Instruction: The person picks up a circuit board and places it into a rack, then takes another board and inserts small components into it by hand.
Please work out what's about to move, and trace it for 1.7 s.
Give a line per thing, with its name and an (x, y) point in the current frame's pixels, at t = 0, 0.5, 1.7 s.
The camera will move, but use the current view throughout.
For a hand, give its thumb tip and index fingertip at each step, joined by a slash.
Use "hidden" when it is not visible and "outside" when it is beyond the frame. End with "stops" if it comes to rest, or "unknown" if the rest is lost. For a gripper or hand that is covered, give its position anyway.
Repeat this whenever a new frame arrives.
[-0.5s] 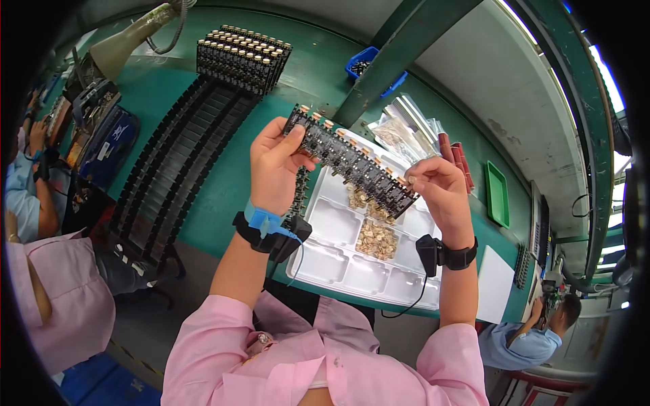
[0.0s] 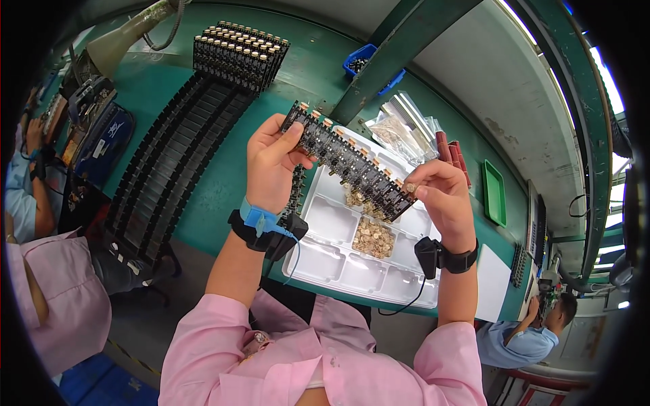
right hand: (419, 189)/(412, 177) (421, 192)/(414, 186) (407, 194)/(408, 191)

